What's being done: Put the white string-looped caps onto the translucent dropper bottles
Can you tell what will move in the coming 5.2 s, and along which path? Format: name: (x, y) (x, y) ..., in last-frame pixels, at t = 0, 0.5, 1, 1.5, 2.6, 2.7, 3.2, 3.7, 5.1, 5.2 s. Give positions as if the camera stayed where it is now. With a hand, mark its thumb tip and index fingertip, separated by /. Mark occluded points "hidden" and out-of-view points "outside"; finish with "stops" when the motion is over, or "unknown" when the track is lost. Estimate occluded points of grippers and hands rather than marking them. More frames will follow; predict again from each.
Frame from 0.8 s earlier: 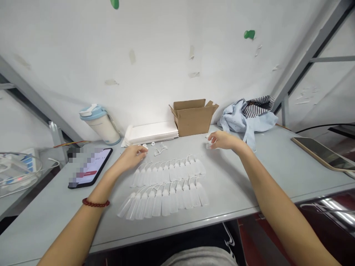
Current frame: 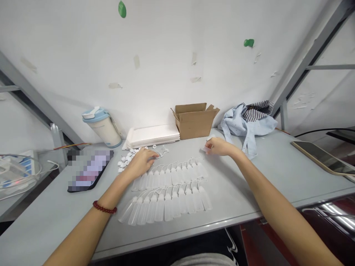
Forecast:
translucent dropper bottle: (204, 150) (186, 149) (177, 155) (174, 159) (184, 151) (186, 152) (208, 185) (211, 198) hidden hidden
white string-looped cap: (159, 154) (160, 150) (171, 154) (169, 155) (184, 142) (185, 142) (206, 172) hidden hidden hidden
left hand: (153, 160)/(160, 158) (162, 153)/(162, 154) (171, 156)/(170, 155) (170, 156)/(172, 155) (185, 161)/(188, 148) (189, 162)/(190, 149) (207, 192)/(207, 172) (221, 210)/(214, 193) (159, 155)/(161, 154) (160, 155)/(161, 156)
right hand: (208, 153)/(208, 153) (184, 151)/(185, 148) (176, 158)/(179, 154) (173, 165)/(174, 153) (181, 151)/(188, 148) (182, 150)/(188, 148) (208, 124)/(209, 134) (204, 127)/(204, 138) (213, 144)/(210, 139) (213, 145)/(211, 140)

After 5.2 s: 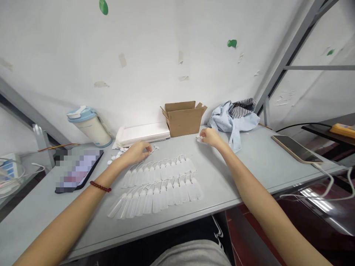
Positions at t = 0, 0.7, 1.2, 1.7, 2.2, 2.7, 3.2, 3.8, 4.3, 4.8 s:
translucent dropper bottle: (200, 139) (182, 143) (168, 154) (166, 155) (166, 154) (164, 154) (171, 146) (196, 172) (203, 188) (202, 188)
white string-looped cap: (150, 150) (154, 148) (162, 151) (162, 151) (163, 152) (161, 151) (170, 139) (193, 159) (195, 166) (197, 172)
left hand: (150, 153)/(152, 153) (155, 151)/(154, 152) (162, 151)/(164, 154) (162, 150)/(163, 153) (164, 153)/(164, 155) (165, 154)/(165, 156) (173, 156)/(175, 143) (201, 176)/(198, 161) (209, 195)/(204, 181) (206, 194)/(202, 180)
right hand: (202, 141)/(200, 136) (181, 146)/(180, 141) (166, 158)/(165, 150) (164, 158)/(162, 152) (163, 158)/(163, 152) (162, 160)/(161, 152) (171, 147)/(170, 143) (207, 111)/(197, 125) (203, 113)/(198, 126) (203, 114)/(199, 126)

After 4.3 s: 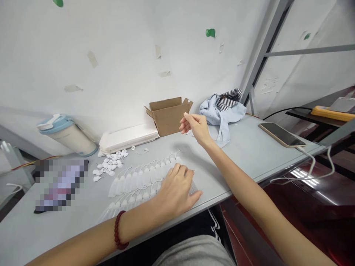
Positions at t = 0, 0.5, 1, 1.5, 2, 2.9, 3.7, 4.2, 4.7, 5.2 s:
white string-looped cap: (183, 164) (186, 171) (189, 177) stops
translucent dropper bottle: hidden hidden hidden (196, 136) (195, 134) (153, 152) (149, 156) (149, 155) (151, 151) (160, 150)
white string-looped cap: (146, 150) (146, 150) (146, 150) (146, 150) (143, 150) (142, 153) (142, 154) (144, 154) (145, 151) (155, 143)
left hand: (199, 192)/(194, 179) (196, 192)/(192, 178) (129, 148)/(129, 150) (137, 154)/(145, 153) (138, 154)/(146, 154) (145, 151)/(146, 149) (145, 151)/(148, 151) (147, 153)/(152, 152) (146, 153)/(148, 157) (153, 155)/(157, 148)
right hand: (184, 110)/(182, 124) (185, 110)/(184, 123) (192, 132)/(191, 131) (197, 137)/(193, 135) (196, 136)/(195, 134) (154, 155)/(150, 152) (151, 159)/(145, 151) (151, 158)/(145, 151) (152, 155)/(149, 149) (160, 148)/(155, 145)

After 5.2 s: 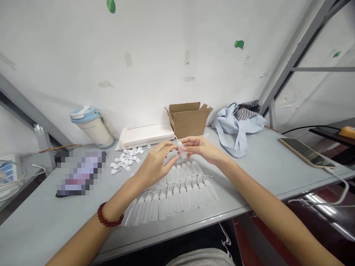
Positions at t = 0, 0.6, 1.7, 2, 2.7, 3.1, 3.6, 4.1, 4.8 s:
translucent dropper bottle: (183, 151) (191, 142) (203, 153) (204, 164) (201, 166) (204, 167) stops
white string-looped cap: (180, 144) (188, 132) (201, 146) (203, 156) (199, 159) stops
translucent dropper bottle: (206, 135) (206, 135) (206, 135) (206, 135) (206, 135) (206, 137) (204, 137) (200, 139) (187, 143)
left hand: (176, 156)/(180, 149) (190, 150)/(193, 135) (204, 160)/(204, 148) (207, 171)/(206, 160) (203, 171)/(202, 161) (197, 165)/(194, 158) (153, 147)/(156, 146) (160, 151)/(163, 153) (164, 147)/(164, 151)
right hand: (183, 150)/(177, 146) (193, 139)/(184, 135) (203, 144)/(202, 145) (207, 141)/(206, 142) (209, 139)/(203, 139) (209, 139)/(202, 134) (209, 141)/(201, 136) (206, 143)/(198, 140) (189, 148)/(181, 144)

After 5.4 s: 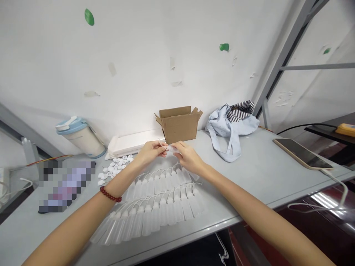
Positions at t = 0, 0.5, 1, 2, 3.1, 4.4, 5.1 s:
translucent dropper bottle: (172, 149) (172, 152) (172, 154) (174, 152) (162, 165) stops
white string-looped cap: (166, 147) (169, 148) (169, 148) (171, 146) (157, 159) (155, 165) (156, 166)
left hand: (170, 147)/(168, 149) (170, 147)/(170, 151) (170, 148)/(172, 152) (133, 159)/(143, 155) (153, 157)/(152, 153) (156, 165)/(161, 164) (156, 164)/(159, 169)
right hand: (176, 153)/(169, 148) (173, 156)/(165, 146) (172, 155)/(163, 150) (171, 149)/(169, 148) (161, 162)/(155, 164) (156, 162)/(162, 154) (158, 162)/(162, 155)

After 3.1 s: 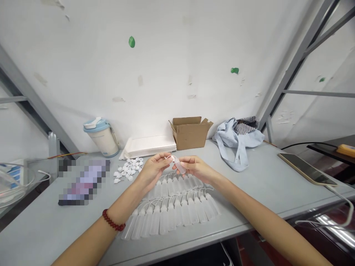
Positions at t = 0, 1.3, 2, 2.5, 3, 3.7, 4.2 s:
white string-looped cap: (176, 160) (175, 166) (175, 167) (174, 167) (174, 167) (172, 166) (175, 167)
left hand: (174, 158)/(171, 155) (177, 166)/(179, 165) (176, 165)/(177, 170) (177, 169)/(176, 174) (176, 165)/(172, 175) (174, 162)/(173, 173) (175, 169)/(174, 173)
right hand: (179, 164)/(173, 165) (177, 163)/(179, 157) (177, 163)/(179, 157) (177, 164)/(179, 158) (176, 164)/(178, 159) (177, 166)/(177, 164) (179, 160)/(184, 168)

